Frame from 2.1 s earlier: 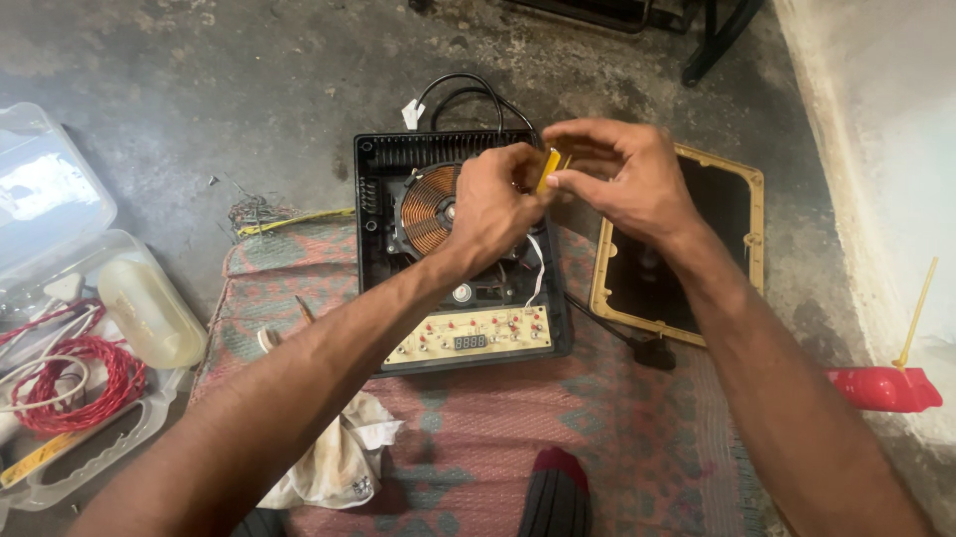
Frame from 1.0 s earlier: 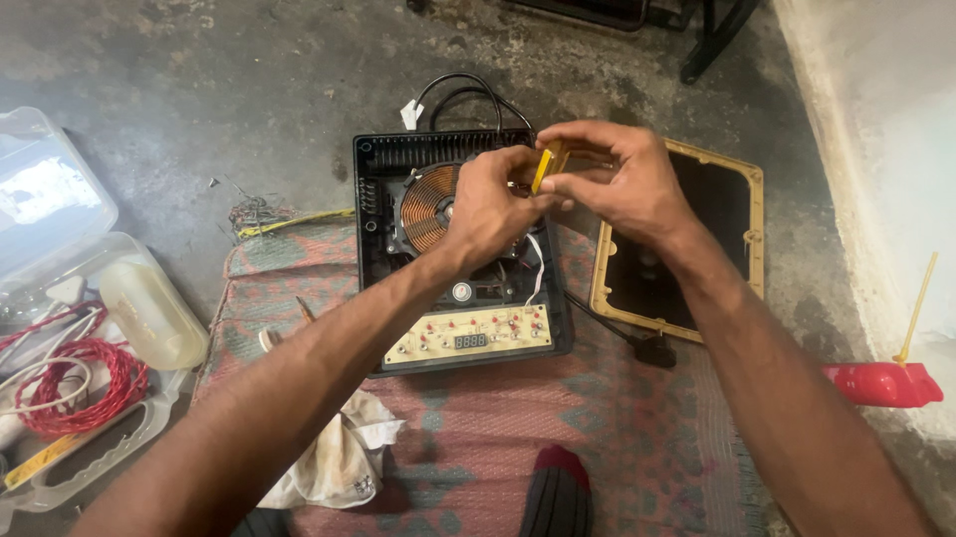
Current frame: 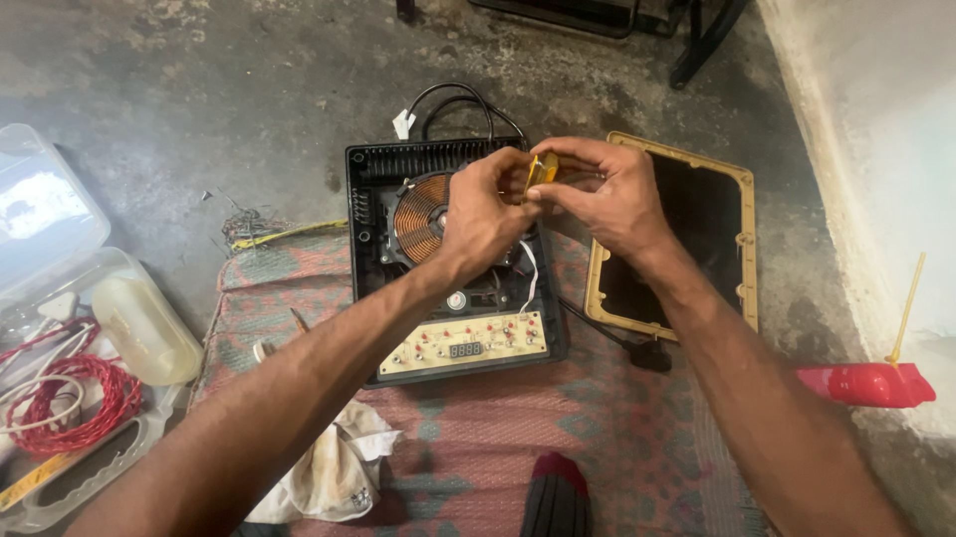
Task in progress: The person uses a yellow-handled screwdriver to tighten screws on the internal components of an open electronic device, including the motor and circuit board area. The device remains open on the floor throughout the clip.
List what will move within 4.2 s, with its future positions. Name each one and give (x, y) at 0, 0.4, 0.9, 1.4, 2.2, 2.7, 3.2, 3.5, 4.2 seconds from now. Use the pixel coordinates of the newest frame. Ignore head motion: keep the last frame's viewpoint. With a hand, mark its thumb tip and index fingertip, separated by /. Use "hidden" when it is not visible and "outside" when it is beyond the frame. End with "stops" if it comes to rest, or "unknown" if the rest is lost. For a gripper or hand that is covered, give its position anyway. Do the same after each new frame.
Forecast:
left hand: (545, 196)/(535, 163) (541, 195)/(525, 152) (541, 197)/(522, 159) (541, 202)/(515, 155) (530, 200)/(516, 156) (525, 201)/(513, 143) (522, 205)/(527, 155) (535, 205)/(504, 128) (528, 203)/(528, 152)
right hand: (534, 191)/(535, 148) (533, 194)/(528, 154) (532, 198)/(512, 155) (532, 207)/(513, 153) (522, 208)/(508, 153) (518, 189)/(528, 145) (538, 197)/(513, 146) (530, 194)/(521, 153) (521, 189)/(531, 149)

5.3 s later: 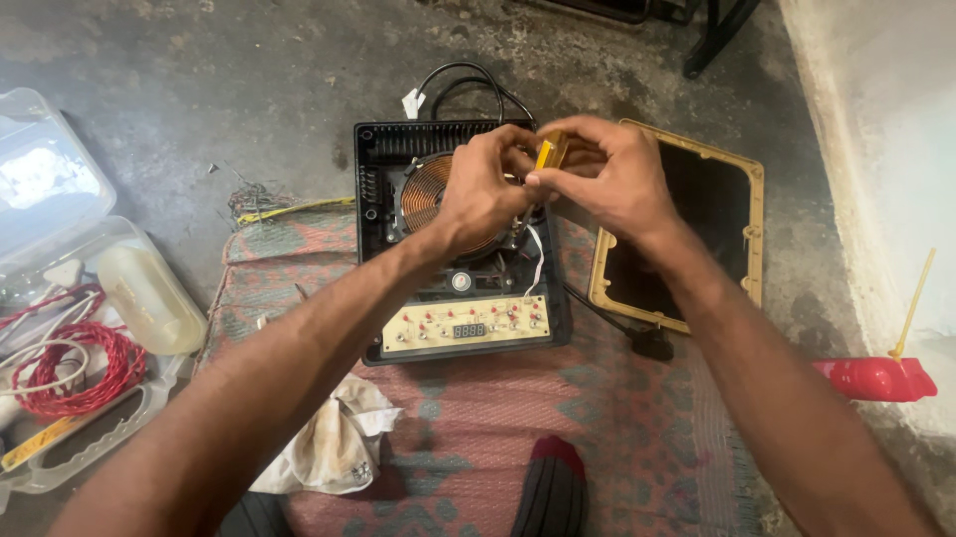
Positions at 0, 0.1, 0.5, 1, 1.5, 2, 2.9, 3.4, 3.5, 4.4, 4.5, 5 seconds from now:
left hand: (547, 190)/(534, 142) (548, 184)/(536, 138) (544, 196)/(547, 161) (549, 185)/(541, 147) (548, 198)/(538, 142) (532, 198)/(551, 145) (536, 187)/(543, 140) (546, 188)/(545, 150) (538, 185)/(547, 152) (538, 192)/(546, 147) stops
right hand: (535, 184)/(539, 132) (541, 186)/(535, 127) (546, 176)/(551, 136) (551, 178)/(541, 126) (540, 182)/(544, 136) (538, 194)/(534, 125) (537, 177)/(536, 124) (539, 168)/(544, 125) (536, 164)/(547, 117) (540, 176)/(551, 132) stops

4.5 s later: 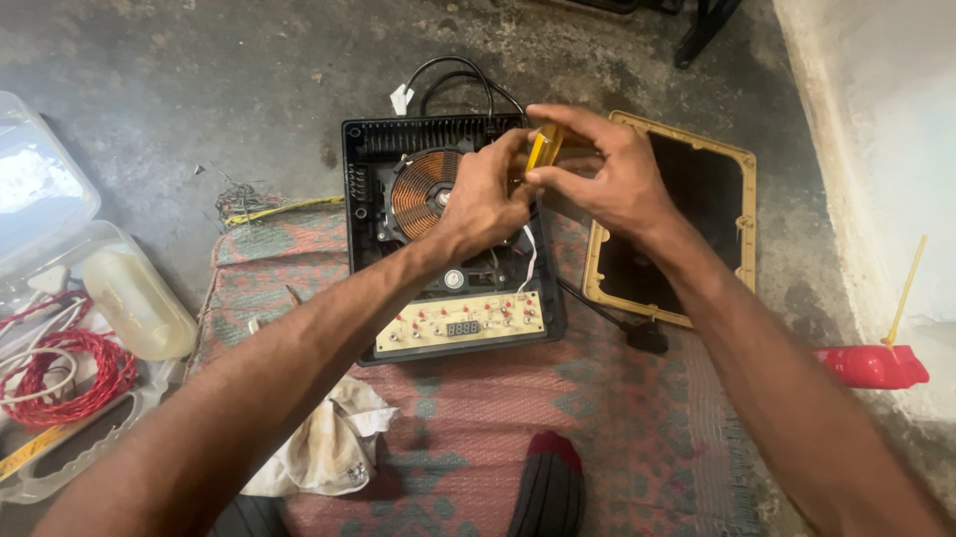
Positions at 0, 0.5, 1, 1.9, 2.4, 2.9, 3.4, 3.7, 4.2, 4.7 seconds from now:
left hand: (533, 186)/(538, 140) (541, 181)/(531, 139) (549, 189)/(541, 127) (541, 193)/(532, 133) (525, 189)/(528, 150) (547, 202)/(539, 148) (540, 200)/(539, 158) (536, 191)/(537, 155) (524, 194)/(537, 160) (531, 202)/(535, 153)
right hand: (536, 179)/(534, 118) (536, 176)/(530, 130) (537, 166)/(531, 121) (534, 174)/(522, 125) (524, 162)/(532, 121) (538, 186)/(516, 148) (530, 185)/(528, 151) (529, 177)/(529, 143) (524, 174)/(537, 136) (518, 181)/(538, 146)

